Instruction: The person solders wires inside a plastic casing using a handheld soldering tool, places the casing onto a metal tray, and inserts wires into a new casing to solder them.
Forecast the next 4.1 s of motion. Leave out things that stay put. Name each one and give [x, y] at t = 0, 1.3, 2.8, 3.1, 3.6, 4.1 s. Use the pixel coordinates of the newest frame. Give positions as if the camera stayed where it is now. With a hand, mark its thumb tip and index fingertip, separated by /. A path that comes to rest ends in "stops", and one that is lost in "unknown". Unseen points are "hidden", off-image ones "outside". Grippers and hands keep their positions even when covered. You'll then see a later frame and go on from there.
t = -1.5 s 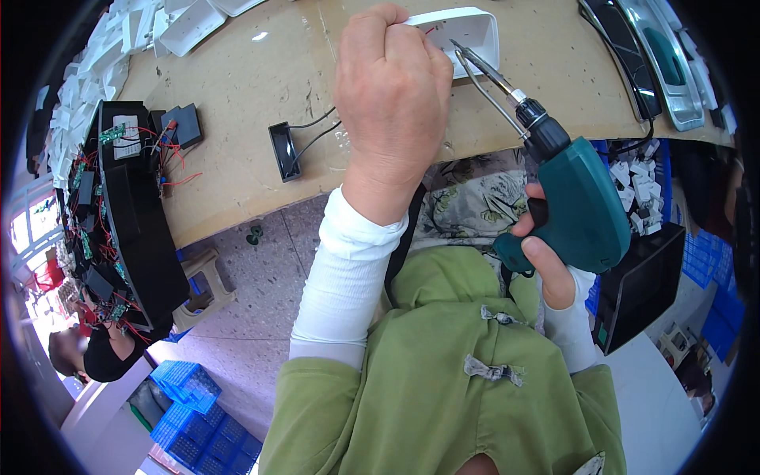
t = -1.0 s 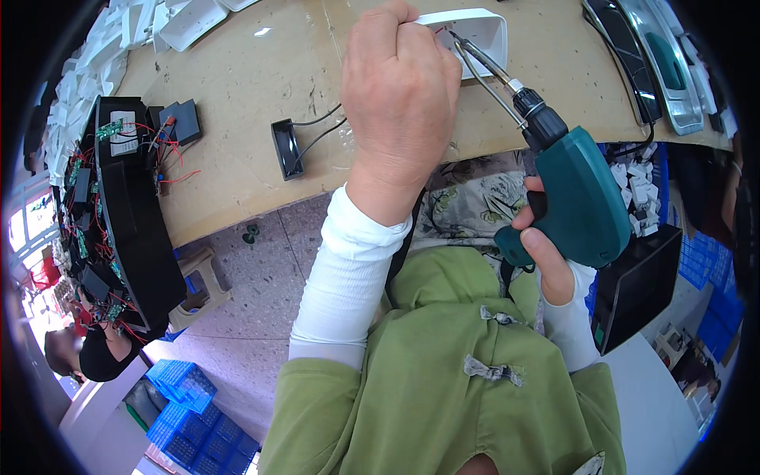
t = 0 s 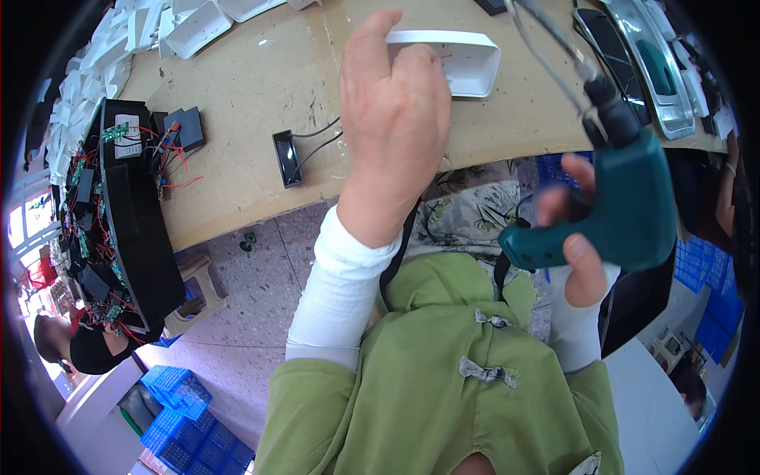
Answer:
green soldering gun: [627, 184] [648, 81] [621, 159] [639, 243] [576, 257] [569, 247]
white plastic casing: [445, 63] [515, 91] [472, 100] [478, 102] stops
black module with wired circuit board: [287, 158] [328, 110] [312, 115] stops
left hand: [435, 64]/[430, 57] [482, 96]/[494, 76] [438, 116]/[437, 108] [440, 112]/[440, 107] [445, 120]/[441, 114] [446, 121]/[443, 116]
right hand: [563, 237]/[573, 161] [652, 140]/[597, 44] [594, 190]/[591, 118] [592, 281]/[591, 211] [534, 306]/[547, 246] [529, 297]/[538, 240]

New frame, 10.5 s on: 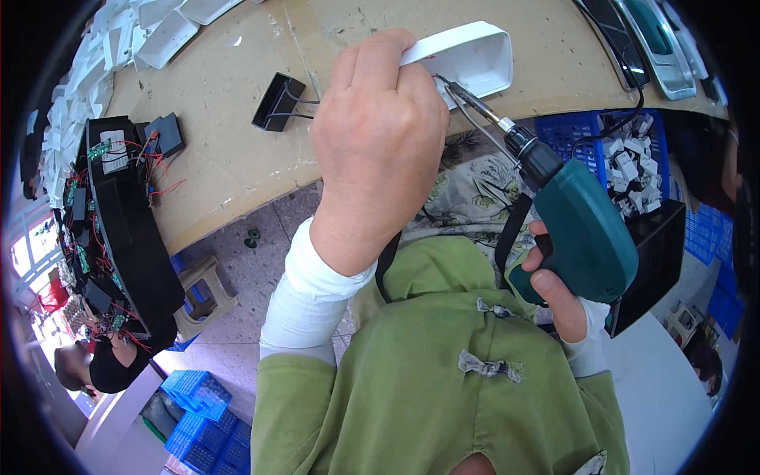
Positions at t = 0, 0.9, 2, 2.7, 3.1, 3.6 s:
green soldering gun: [575, 213] [578, 210] [623, 224] [624, 206] [620, 202] [614, 192]
black module with wired circuit board: [279, 102] [279, 102] [272, 99] [257, 83] stops
left hand: [414, 87]/[410, 85] [413, 88]/[411, 84] [428, 96]/[424, 81] unknown
right hand: [534, 275]/[545, 211] [538, 275]/[550, 210] [575, 278]/[584, 209] [583, 258]/[597, 193] [581, 254]/[592, 189] [570, 237]/[585, 187]

